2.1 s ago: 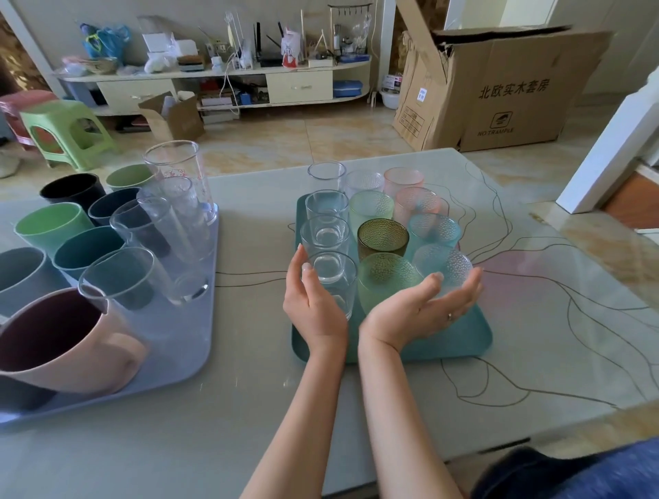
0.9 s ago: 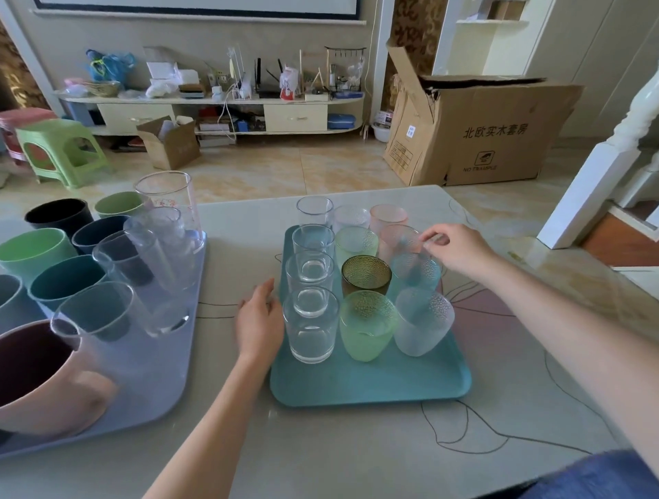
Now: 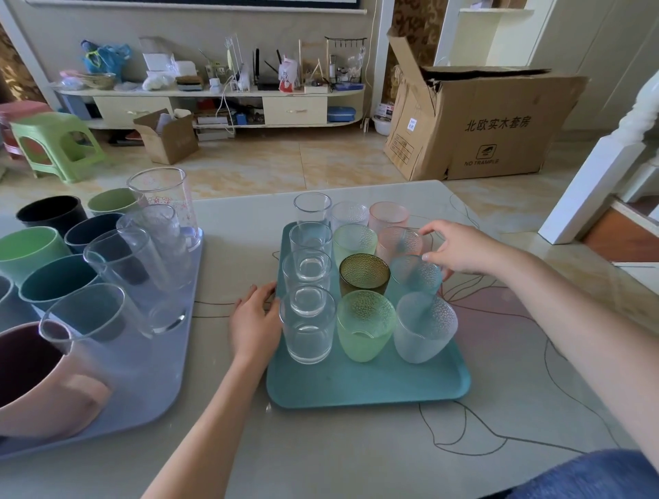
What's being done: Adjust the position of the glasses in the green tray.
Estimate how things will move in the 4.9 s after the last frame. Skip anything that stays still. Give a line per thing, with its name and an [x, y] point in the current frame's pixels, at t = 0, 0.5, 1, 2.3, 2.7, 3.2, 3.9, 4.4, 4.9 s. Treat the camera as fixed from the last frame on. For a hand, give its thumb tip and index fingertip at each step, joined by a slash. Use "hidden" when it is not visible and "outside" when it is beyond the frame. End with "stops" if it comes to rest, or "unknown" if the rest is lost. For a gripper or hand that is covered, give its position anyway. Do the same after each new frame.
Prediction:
green tray: [366, 340] [366, 340] [366, 340] [366, 340] [366, 340] [366, 340] [367, 335] [406, 318] [411, 302]
frosted textured glass: [423, 326] [423, 326] [427, 330] [420, 340] stops
short clear glass: [307, 281] [307, 281] [307, 281] [306, 283] [311, 283] [311, 283] [367, 265] stops
left hand: [277, 299]/[279, 283] [277, 299]/[280, 285] [280, 298]/[281, 285] [286, 306]/[281, 281] [282, 305]/[292, 283] [281, 305]/[292, 287] [272, 307]/[277, 282] [316, 291]/[322, 266] [325, 294]/[332, 280]
right hand: [422, 256]/[415, 235] [435, 282]/[454, 297] [434, 312]/[455, 330] [331, 268]/[309, 261] [319, 276]/[313, 281] [314, 277]/[309, 280] [442, 335]/[454, 341] [477, 313]/[488, 319] [525, 288]/[520, 304]

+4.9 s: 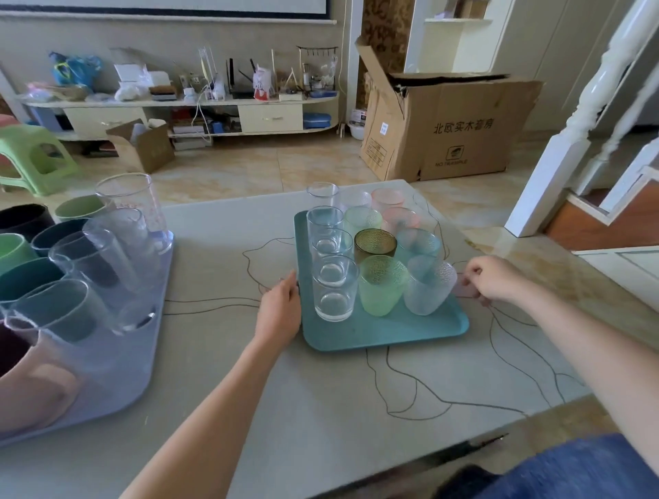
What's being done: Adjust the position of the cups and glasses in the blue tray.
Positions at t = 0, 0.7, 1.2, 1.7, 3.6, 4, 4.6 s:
green tray: [379, 293] [382, 271] stops
blue tray: [88, 345] [88, 345] [75, 355] [105, 351] [138, 342] stops
glass measuring cup: [133, 201] [133, 201] [133, 201] [133, 201] hidden hidden [162, 198]
left hand: [291, 286]/[298, 274] outside outside outside unknown
right hand: [473, 272]/[468, 286] [195, 276]/[201, 283] unknown

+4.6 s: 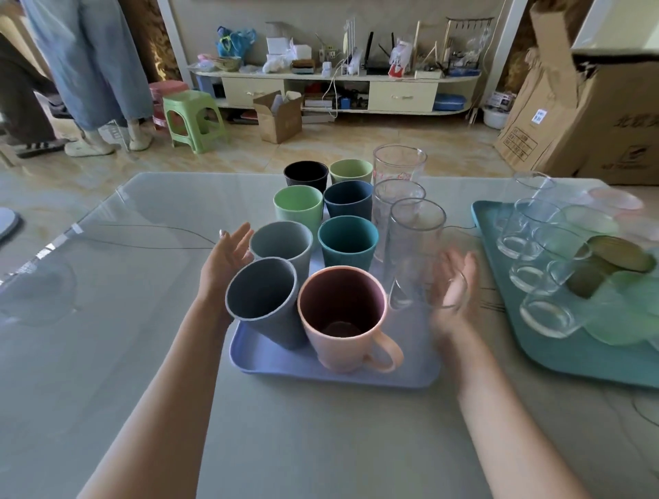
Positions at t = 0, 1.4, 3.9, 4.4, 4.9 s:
pink mug: [344, 316] [349, 294] [347, 301] [347, 301] [339, 301]
clear glass mug: [426, 300] [423, 286] [429, 277] [429, 277] hidden
left hand: [229, 231]/[251, 227] [289, 298]/[253, 279] [271, 170]/[291, 177] [261, 186]/[262, 187] [245, 281]/[239, 276]
right hand: [463, 257]/[446, 245] [337, 325]/[447, 300] [414, 155]/[378, 177] [435, 133]/[424, 142] [347, 306]/[355, 305]

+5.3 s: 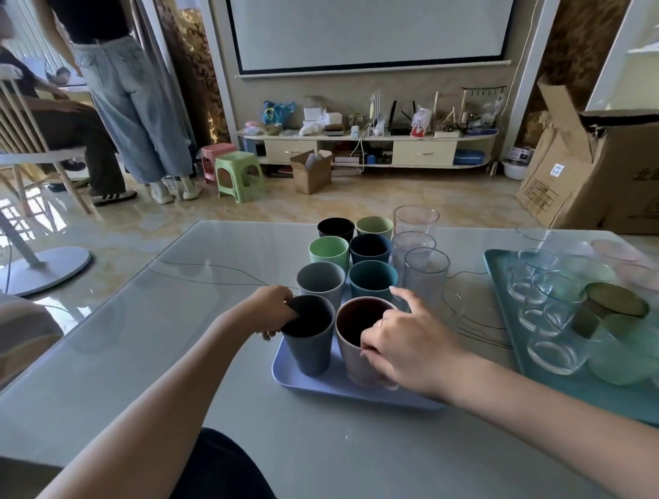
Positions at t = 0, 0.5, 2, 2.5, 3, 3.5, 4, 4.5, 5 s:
bright green cup: [329, 251] [329, 251] [322, 250] stops
black cup: [336, 228] [336, 228] [336, 228] [336, 228] [332, 230] [325, 228] [323, 229] [323, 228] [328, 229]
left hand: [288, 313]/[287, 317] [297, 299]/[286, 314] [294, 260]/[287, 277] [294, 276]/[298, 271] [303, 259]/[297, 266] [306, 258]/[311, 247] stops
right hand: [362, 342]/[371, 341] [343, 275]/[326, 278] [337, 255]/[327, 246] [329, 255]/[323, 258] [346, 225]/[331, 227] [332, 231]/[327, 231] [342, 236]/[328, 231] [339, 229]/[331, 232] [344, 228]/[334, 229]

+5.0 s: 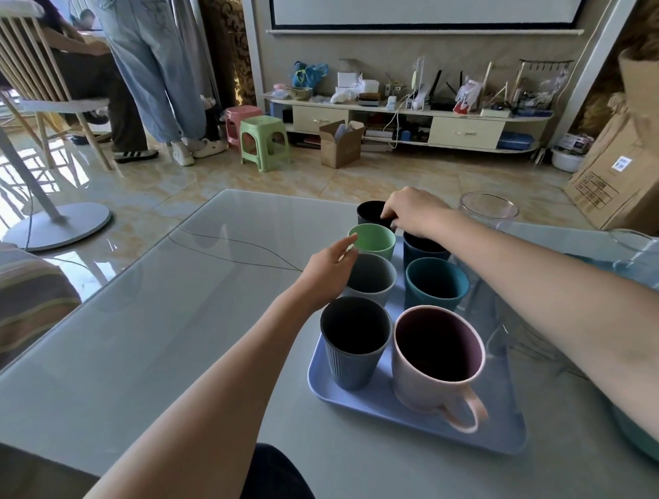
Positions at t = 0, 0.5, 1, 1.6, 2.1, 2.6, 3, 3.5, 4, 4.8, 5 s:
light gray cup: [372, 277] [360, 271] [349, 266] stops
pale olive cup: [433, 214] [424, 214] [416, 213] [423, 213] [423, 213] [423, 213] [423, 213] [423, 213] [431, 218] [413, 218] [414, 218]
left hand: [354, 247]/[356, 232] [419, 273]/[426, 265] [447, 310]/[445, 307] [429, 310]/[423, 303] [415, 287]/[423, 282] [422, 291]/[429, 286] [422, 293]/[430, 287] [420, 292]/[429, 288] [423, 293]/[430, 286] [421, 295]/[430, 291] [422, 295]/[431, 292]
right hand: [397, 215]/[384, 214] [445, 213]/[433, 213] [416, 218]/[417, 219] [422, 223]/[422, 213] [433, 233]/[428, 233] [417, 250]/[420, 252] [414, 256]/[417, 258] [416, 260]/[418, 257] [425, 204]/[427, 205] [410, 227]/[422, 231] [411, 226]/[429, 232]

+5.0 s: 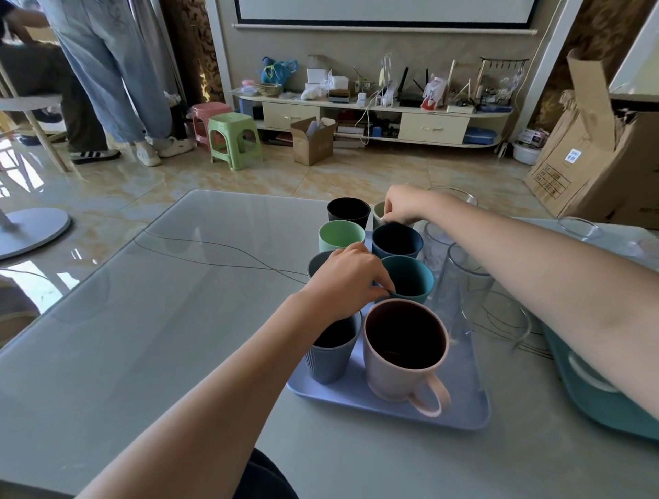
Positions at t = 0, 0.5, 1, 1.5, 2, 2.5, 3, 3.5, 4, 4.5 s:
teal cup: [408, 278] [408, 279] [436, 287] stops
clear faceted glass: [441, 243] [441, 243] [458, 238] [462, 237] [462, 237] [462, 237] [462, 237] [453, 236] [450, 237] [456, 237]
clear glass mug: [490, 332] [490, 332] [490, 332] [482, 346] stops
left hand: [390, 288]/[399, 284] [379, 278]/[398, 277] [409, 266]/[434, 263] [430, 278]/[448, 284] [422, 273]/[438, 280] [412, 289]/[421, 286] [409, 291]/[417, 294] [405, 290]/[417, 291] [404, 289]/[416, 289] [317, 252]/[324, 245]
right hand: [380, 221]/[397, 226] [429, 184]/[427, 191] [466, 218]/[455, 220] [472, 349]/[462, 289] [503, 261]/[487, 252] [488, 283]/[489, 282] [479, 283]/[480, 279] [489, 262]/[463, 236] [475, 249]/[464, 251] [508, 309]/[518, 319]

